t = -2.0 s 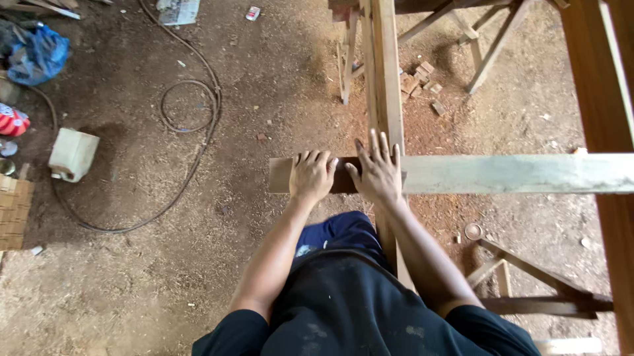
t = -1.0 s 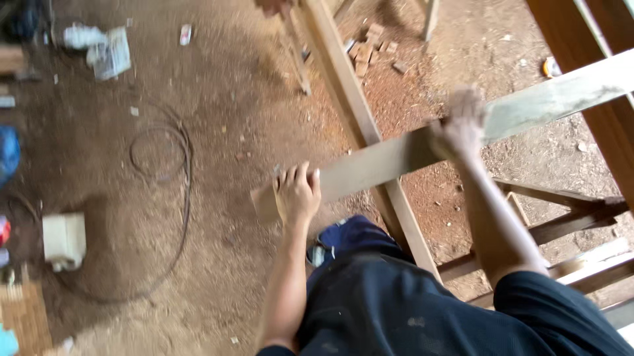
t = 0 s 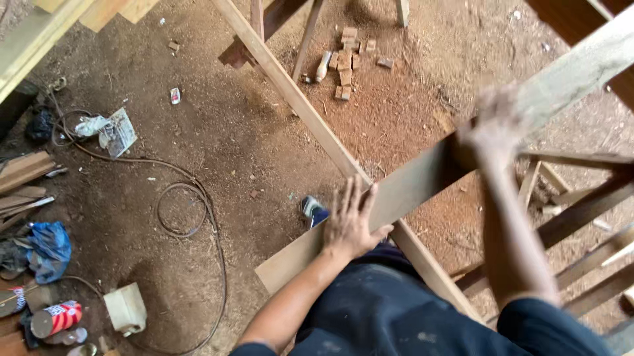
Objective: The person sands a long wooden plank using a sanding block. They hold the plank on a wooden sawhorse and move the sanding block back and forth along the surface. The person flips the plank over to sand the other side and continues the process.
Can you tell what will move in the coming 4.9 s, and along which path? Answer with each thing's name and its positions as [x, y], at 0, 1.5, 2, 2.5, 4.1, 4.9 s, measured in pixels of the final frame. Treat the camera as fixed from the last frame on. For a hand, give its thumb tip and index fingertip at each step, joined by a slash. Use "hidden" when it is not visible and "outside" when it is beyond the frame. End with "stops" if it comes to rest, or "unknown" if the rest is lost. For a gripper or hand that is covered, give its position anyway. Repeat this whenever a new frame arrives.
long pale wooden plank: [466, 148] [415, 146] [395, 146] [403, 189] [373, 169] [382, 181]
small dark sanding block: [477, 141] [389, 156] [449, 110] [446, 210] [423, 248] [375, 169]
left hand: [394, 228]/[375, 181] [374, 220]/[354, 163] [369, 193]/[356, 140] [330, 199]/[358, 154] [325, 147]/[373, 128] [324, 157]/[369, 125]
right hand: [457, 122]/[487, 94] [382, 156]/[386, 141] [452, 96]/[476, 107] [454, 201]/[449, 197] [442, 242]/[473, 251] [384, 157]/[422, 159]

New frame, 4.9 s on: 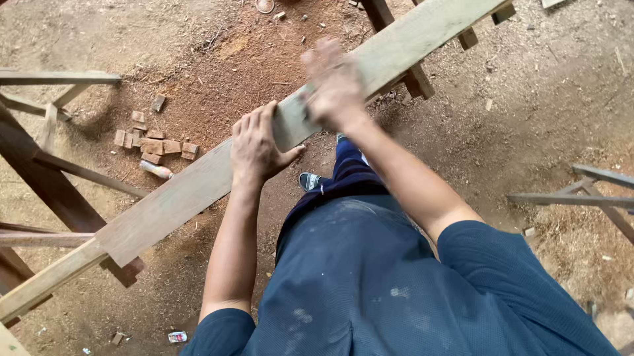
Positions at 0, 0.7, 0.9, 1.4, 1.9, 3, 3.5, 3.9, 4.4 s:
long pale wooden plank: [332, 91] [324, 97] [319, 105] [327, 99] [344, 84] [353, 80] [349, 84] [349, 84] [343, 83]
small dark sanding block: [319, 97] [325, 104] [386, 70] [372, 71] [406, 61] [465, 20] [478, 19] [528, 7] outside
left hand: [300, 152]/[270, 99] [299, 152]/[264, 108] [297, 152]/[264, 109] [298, 150]/[259, 110] [336, 78]/[321, 73] [341, 55]/[337, 61] [338, 56]/[335, 50] [341, 58]/[318, 45] [346, 68]/[327, 62]
right hand: [307, 86]/[314, 43] [311, 104]/[320, 73] [371, 59]/[389, 26] [348, 68]/[364, 30] [388, 54]/[407, 15] [414, 55]/outside [419, 63]/[444, 1] [465, 29]/outside outside

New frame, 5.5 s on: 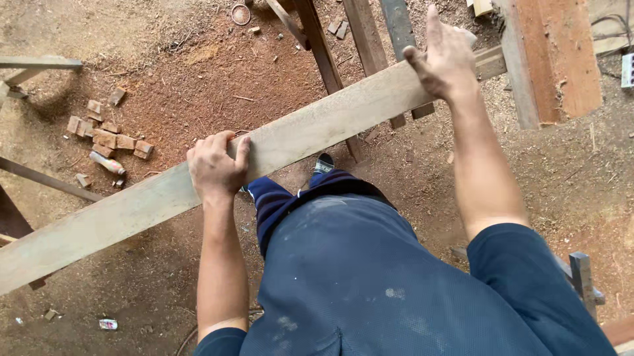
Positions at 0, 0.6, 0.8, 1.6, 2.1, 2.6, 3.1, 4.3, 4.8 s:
long pale wooden plank: [233, 163] [227, 168] [223, 171] [245, 121] [251, 115] [283, 105] [288, 89] [242, 110] [235, 115]
small dark sanding block: [443, 61] [450, 66] [342, 105] [173, 132] [207, 134] [225, 141] [249, 121] [217, 139] [219, 142]
left hand: [246, 139]/[230, 135] [244, 141]/[231, 137] [237, 144]/[222, 126] [211, 149]/[182, 127] [227, 149]/[209, 128] [260, 137]/[245, 129] [273, 113]/[250, 113] [231, 136]/[216, 134] [229, 148]/[215, 139]
right hand: [387, 33]/[412, 27] [410, 60]/[442, 18] [311, 144]/[321, 92] [326, 82]/[335, 67] [322, 71]/[325, 43] [343, 109]/[307, 63] [335, 112]/[296, 72] [281, 140]/[235, 115] [278, 136]/[238, 108]

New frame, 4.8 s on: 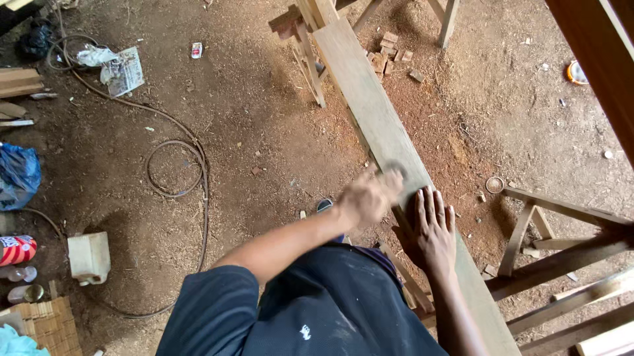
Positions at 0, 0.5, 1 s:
long pale wooden plank: [416, 188] [407, 165] [408, 173]
small dark sanding block: [393, 175] [350, 89] [345, 61]
left hand: [389, 185]/[394, 170] [359, 116]/[363, 101] [357, 85]/[355, 65]
right hand: [396, 227]/[423, 192] [377, 183]/[404, 148] [375, 181]/[404, 146]

